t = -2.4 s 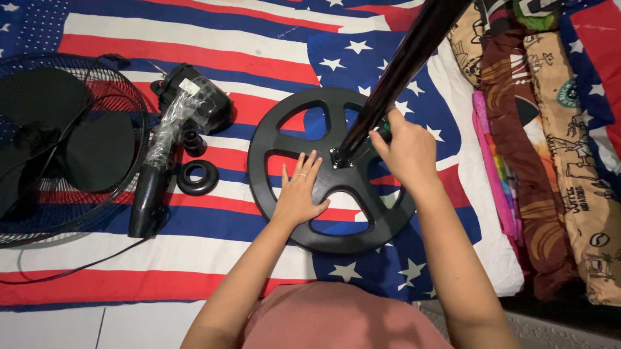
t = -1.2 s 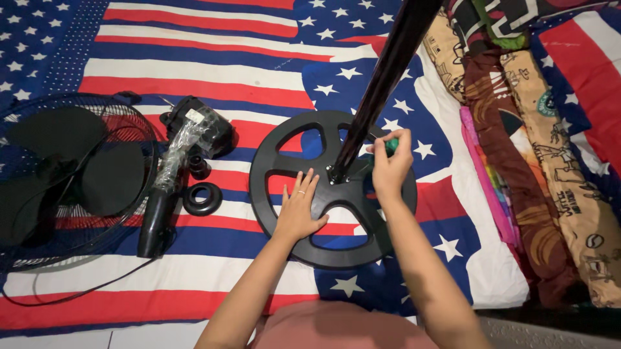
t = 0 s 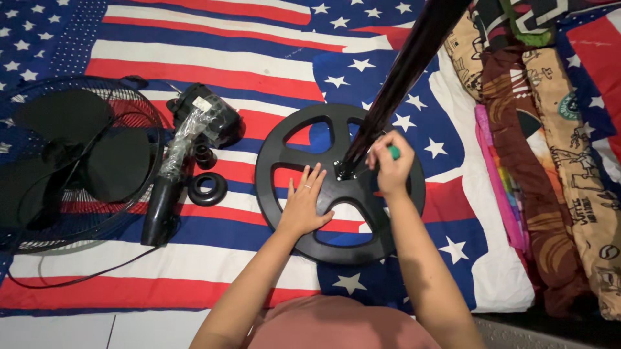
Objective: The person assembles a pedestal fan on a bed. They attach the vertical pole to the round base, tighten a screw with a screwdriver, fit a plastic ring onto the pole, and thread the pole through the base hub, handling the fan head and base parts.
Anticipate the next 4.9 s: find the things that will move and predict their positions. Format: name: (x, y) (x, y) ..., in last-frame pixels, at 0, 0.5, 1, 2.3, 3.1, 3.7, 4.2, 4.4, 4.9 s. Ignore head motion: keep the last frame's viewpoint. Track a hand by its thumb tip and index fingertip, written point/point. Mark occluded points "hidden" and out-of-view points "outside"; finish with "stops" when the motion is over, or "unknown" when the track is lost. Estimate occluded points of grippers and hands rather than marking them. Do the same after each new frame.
right hand: (379, 142)/(381, 149) (382, 136)/(399, 136) (380, 148)/(399, 140) (383, 145)/(388, 126) (393, 142)/(399, 132) (399, 144)/(402, 132) (386, 134)/(400, 132) (388, 143)/(391, 134) (387, 143)/(393, 130)

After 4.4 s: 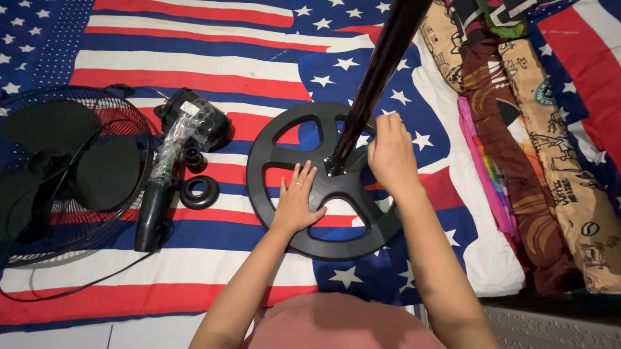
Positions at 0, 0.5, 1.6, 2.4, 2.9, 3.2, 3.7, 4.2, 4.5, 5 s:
right hand: (375, 136)/(377, 127) (373, 136)/(379, 123) (357, 144)/(370, 135) (370, 140)/(375, 130) (361, 144)/(367, 131) (358, 144)/(374, 129) (363, 139)/(378, 133) (360, 138)/(372, 136) (361, 147)/(373, 135) (365, 143)/(377, 136)

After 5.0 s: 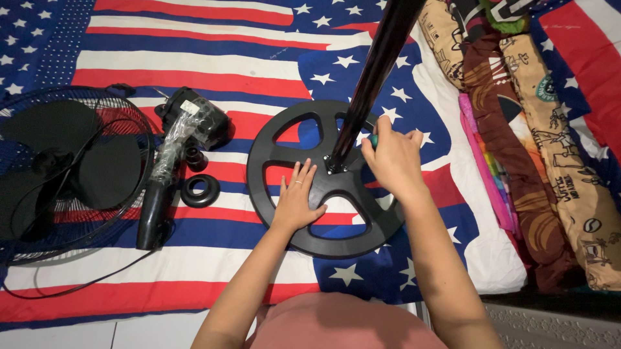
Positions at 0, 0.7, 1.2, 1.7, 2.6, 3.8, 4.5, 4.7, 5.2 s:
black round fan base with pole: (332, 174) (332, 174) (332, 174) (332, 174) (332, 174) (332, 174) (332, 175) (333, 175) (365, 162)
green-handled screwdriver: (366, 146) (363, 151) (362, 151) (365, 148) (366, 156) (373, 157) (441, 190) (433, 191) (431, 188)
left hand: (325, 209)/(313, 165) (325, 209)/(313, 165) (325, 209)/(314, 165) (325, 210)/(313, 164) (325, 209)/(314, 165) (325, 209)/(314, 164) (343, 178)/(322, 143) (357, 146)/(341, 128) (359, 111)/(352, 117)
right hand: (365, 141)/(377, 134) (366, 134)/(379, 127) (361, 134)/(373, 131) (358, 136)/(374, 132) (366, 153)/(374, 133) (380, 156)/(385, 145) (458, 188)/(455, 192) (449, 189)/(451, 197) (482, 200)/(448, 172)

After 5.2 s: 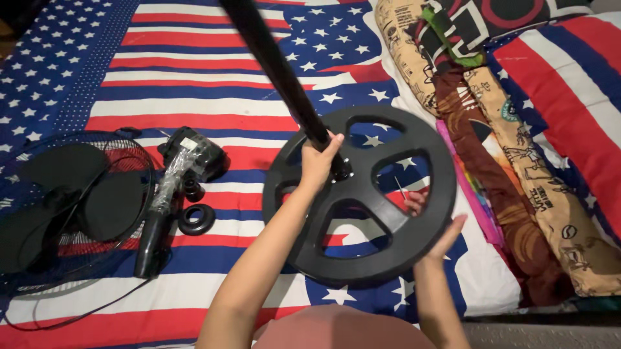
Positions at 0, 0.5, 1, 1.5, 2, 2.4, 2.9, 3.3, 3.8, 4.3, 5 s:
black round fan base with pole: (349, 184) (362, 169) (345, 159) (351, 154) (350, 160) (345, 164) (333, 150) (332, 146) (321, 172) (325, 168) (316, 133)
left hand: (340, 138)/(335, 144) (300, 123)/(300, 127) (272, 144)/(282, 146) (313, 166)/(314, 150) (324, 165)/(320, 152) (327, 165)/(324, 156) (317, 176)/(313, 174) (307, 186)/(304, 183) (303, 193)/(300, 188) (305, 193)/(303, 185) (299, 173)/(297, 163)
right hand: (462, 214)/(428, 190) (433, 165)/(417, 156) (372, 132)/(377, 108) (363, 134)/(368, 113) (379, 137)/(377, 112) (386, 145)/(372, 121) (344, 171)/(360, 140) (344, 178)/(352, 151) (327, 198)/(326, 193) (322, 190)/(321, 186) (325, 164)/(327, 154)

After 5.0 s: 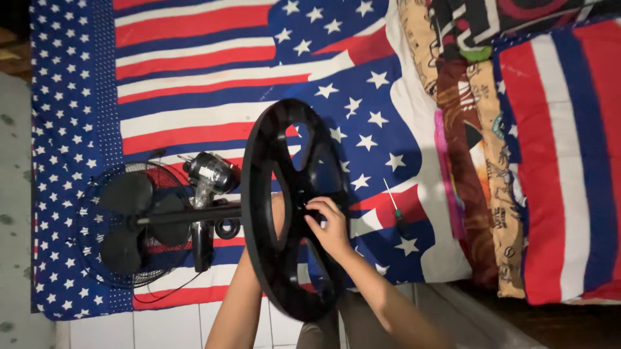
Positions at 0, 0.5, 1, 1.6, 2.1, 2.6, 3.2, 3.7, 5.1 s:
black round fan base with pole: (294, 209) (272, 251) (232, 338) (258, 345) (352, 211) (309, 209) (308, 199) (306, 202) (287, 213)
green-handled screwdriver: (397, 212) (397, 212) (397, 212) (397, 212) (397, 212) (397, 212) (397, 212) (397, 211) (345, 219)
left hand: (290, 214)/(289, 201) (295, 250)/(297, 222) (305, 290)/(311, 255) (347, 251)/(354, 213) (343, 163)/(342, 156) (301, 186)/(298, 183) (315, 212)/(315, 201) (299, 214)/(272, 188) (324, 179)/(315, 165)
right hand: (308, 216)/(309, 207) (311, 242)/(305, 231) (310, 243)/(305, 234) (345, 233)/(344, 220) (456, 199)/(467, 167) (366, 211)/(364, 199) (357, 212)/(361, 208) (389, 225)/(402, 211) (345, 224)/(347, 213)

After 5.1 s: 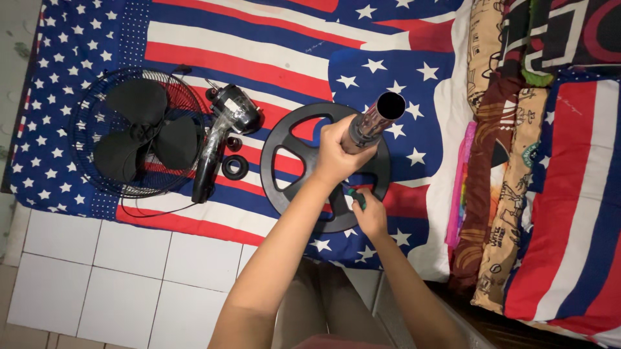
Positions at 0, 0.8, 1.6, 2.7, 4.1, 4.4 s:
black round fan base with pole: (325, 168) (323, 168) (320, 169) (321, 170) (326, 182) (327, 187)
left hand: (376, 145)/(372, 129) (377, 146)/(373, 127) (379, 144)/(374, 124) (379, 144)/(375, 124) (376, 128)/(370, 113) (376, 127)/(367, 107)
right hand: (354, 200)/(359, 190) (344, 187)/(352, 171) (342, 173)/(346, 159) (348, 173)/(347, 160) (353, 176)/(363, 165) (350, 182)/(347, 166)

